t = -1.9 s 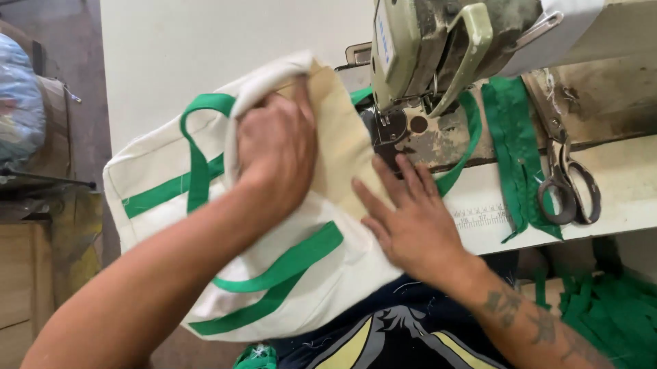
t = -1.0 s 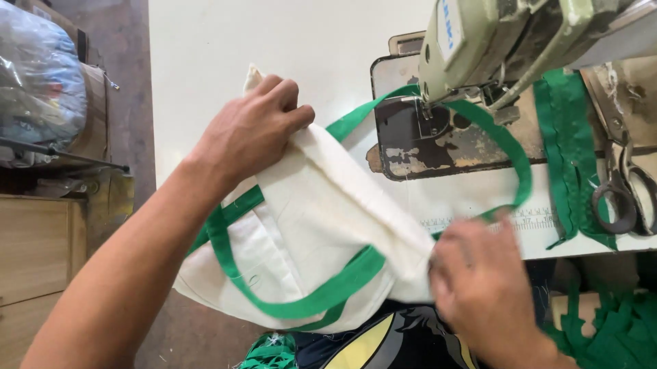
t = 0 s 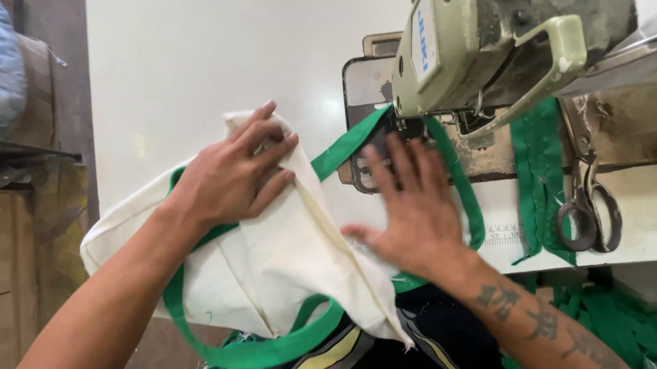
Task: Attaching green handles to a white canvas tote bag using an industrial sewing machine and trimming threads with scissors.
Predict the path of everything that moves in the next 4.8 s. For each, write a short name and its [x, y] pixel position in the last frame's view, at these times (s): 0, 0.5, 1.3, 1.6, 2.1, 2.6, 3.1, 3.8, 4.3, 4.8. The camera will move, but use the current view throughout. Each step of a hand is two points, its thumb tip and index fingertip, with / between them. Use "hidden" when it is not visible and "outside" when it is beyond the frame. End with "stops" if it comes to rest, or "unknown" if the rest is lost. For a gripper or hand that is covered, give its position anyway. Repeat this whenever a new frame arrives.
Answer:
white canvas tote bag with green handles: [251, 236] [302, 217] [286, 217] [288, 227] [275, 239] [280, 228] [279, 235] [280, 223] [292, 223] [299, 222]
left hand: [292, 175]/[295, 141] [348, 148]/[359, 110] [337, 244]/[342, 193] [326, 204]/[341, 196] [335, 172]/[338, 123] [331, 144]/[344, 123] [351, 102]/[356, 98] [334, 124]/[342, 115] [349, 170]/[340, 111] [345, 118]/[361, 107]
right hand: [347, 228]/[371, 145] [401, 190]/[398, 148] [365, 208]/[355, 153] [371, 212]/[363, 158] [382, 274]/[381, 226] [376, 261]/[400, 203] [414, 250]/[434, 213] [400, 265]/[389, 222] [521, 124]/[538, 159] [417, 227]/[405, 201]

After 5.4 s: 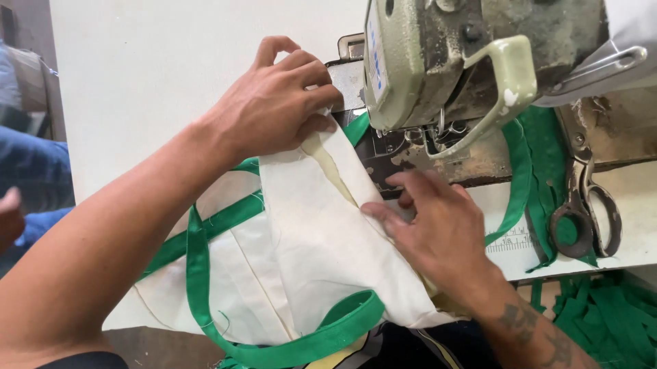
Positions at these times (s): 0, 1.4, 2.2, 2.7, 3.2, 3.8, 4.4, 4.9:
white canvas tote bag with green handles: [277, 236] [256, 237] [260, 216] [253, 196] [269, 240] [277, 229] [286, 227] [290, 235]
left hand: [334, 125]/[338, 106] [282, 141]/[293, 142] [356, 161]/[347, 97] [358, 142]/[354, 73] [379, 181]/[360, 108] [333, 169]/[328, 165] [382, 168]/[371, 119] [387, 171]/[373, 120]
right hand: [368, 208]/[394, 181] [370, 256]/[358, 235] [468, 115]/[475, 138] [508, 104]/[507, 124] [433, 176]/[447, 175] [386, 203]/[378, 157] [395, 210]/[389, 153] [394, 213]/[389, 155]

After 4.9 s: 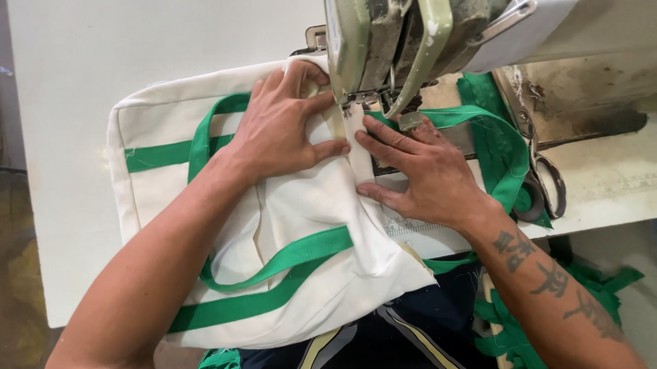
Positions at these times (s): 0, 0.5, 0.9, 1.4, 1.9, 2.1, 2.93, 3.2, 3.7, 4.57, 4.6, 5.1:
white canvas tote bag with green handles: [262, 205] [259, 204] [259, 209] [281, 204] [273, 211] [264, 207] [261, 242] [261, 242] [267, 213] [263, 194] stops
green zipper strip: [493, 144] [493, 144] [493, 144] [493, 144] [493, 144] [483, 147] [565, 304] [428, 270] [350, 200] [356, 183] stops
left hand: [355, 145]/[341, 99] [355, 140]/[345, 97] [316, 199]/[338, 168] [394, 242]/[429, 223] [361, 208]/[372, 186] [339, 193]/[312, 190] [594, 288]/[563, 189] [418, 178]/[394, 201] [337, 129]/[323, 112] [353, 165]/[349, 120] stops
right hand: [363, 187]/[357, 131] [365, 189]/[360, 129] [363, 192]/[360, 135] [559, 152]/[577, 135] [483, 170]/[464, 162] [471, 128]/[496, 122] [592, 234]/[556, 232] [439, 272]/[459, 194] [360, 189]/[345, 174] [379, 167]/[392, 164] [378, 168]/[391, 164] [372, 151]/[368, 128]

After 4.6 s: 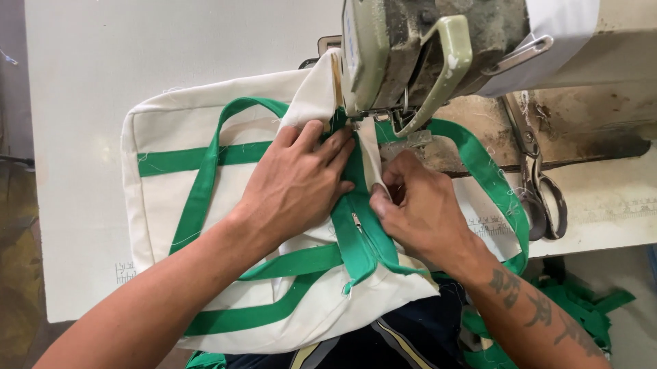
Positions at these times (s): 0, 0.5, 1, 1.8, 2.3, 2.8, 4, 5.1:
white canvas tote bag with green handles: [262, 210] [264, 212] [262, 220] [256, 213] [261, 218] [259, 217] [260, 216] [256, 228]
green zipper strip: [354, 200] [353, 196] [349, 194] [345, 188] [349, 191] [348, 191] stops
left hand: [353, 182]/[352, 137] [353, 181]/[354, 136] [357, 180]/[350, 140] [352, 182]/[355, 143] [356, 189]/[353, 150] [353, 193]/[359, 158] [352, 195]/[360, 157] [348, 195]/[358, 156]
right hand: [378, 185]/[391, 182] [372, 169]/[369, 146] [362, 180]/[363, 144] [363, 181]/[362, 138] [365, 185]/[361, 146] [376, 129]/[380, 129] [407, 123]/[413, 123] [443, 137]/[453, 105]

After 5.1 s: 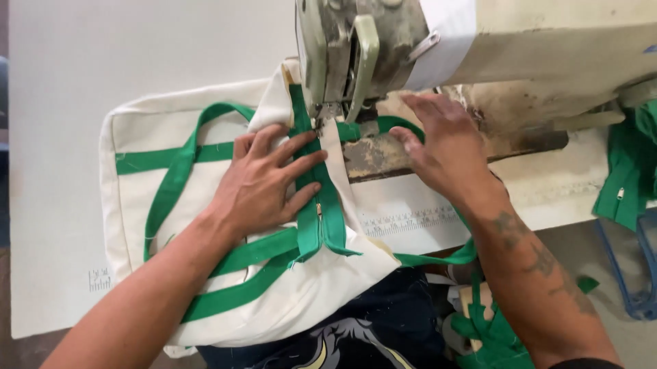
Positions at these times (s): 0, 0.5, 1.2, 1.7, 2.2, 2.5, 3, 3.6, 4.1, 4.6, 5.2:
white canvas tote bag with green handles: [236, 210] [237, 211] [236, 212] [235, 214] [233, 214] [238, 232] [249, 226] [253, 224] [242, 224] [233, 214] [238, 212]
green zipper strip: [315, 184] [318, 180] [316, 183] [314, 181] [333, 208] [333, 208] [333, 208] [333, 208] [333, 208] [333, 208] [318, 202]
left hand: [319, 186]/[326, 152] [319, 186]/[325, 153] [319, 183]/[325, 154] [310, 182]/[318, 153] [265, 305]/[263, 298] [355, 344]/[341, 306] [375, 347]/[365, 294] outside/[395, 333] [178, 333]/[220, 284] [281, 285]/[277, 253] [293, 295]/[338, 263]
right hand: [398, 133]/[404, 107] [382, 109]/[404, 120] [376, 136]/[390, 132] [371, 115]/[370, 113] [348, 323]/[345, 273] outside/[350, 344] [405, 275]/[424, 246] [395, 290]/[388, 274] [374, 286]/[379, 310] [349, 301]/[371, 308] [359, 303]/[359, 316]

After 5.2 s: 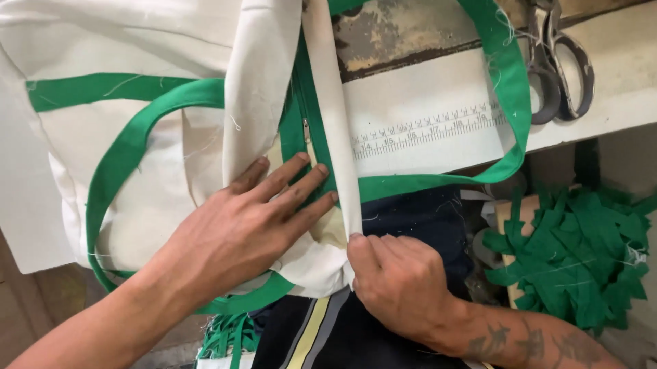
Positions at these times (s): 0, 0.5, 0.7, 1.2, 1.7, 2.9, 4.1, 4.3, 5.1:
white canvas tote bag with green handles: [195, 138] [188, 137] [187, 143] [194, 138] [190, 137] [189, 143] [189, 118] [194, 123] [194, 108]
green zipper strip: [306, 118] [302, 117] [305, 119] [308, 112] [298, 102] [288, 100] [291, 96] [291, 96] [277, 59]
left hand: [283, 233]/[333, 196] [298, 226]/[330, 188] [326, 157]/[322, 135] [337, 175]/[327, 129] [336, 176]/[326, 131] [325, 159]/[317, 106] [355, 262]/[348, 249] [357, 272]/[348, 252] [309, 179]/[318, 153]
right hand: [360, 241]/[361, 255] [359, 236]/[361, 245] [365, 244]/[361, 250] [355, 233]/[352, 236] [379, 248]/[358, 227] [335, 164]/[315, 87] [330, 68]/outside [351, 162]/[371, 126] [348, 203]/[353, 189]

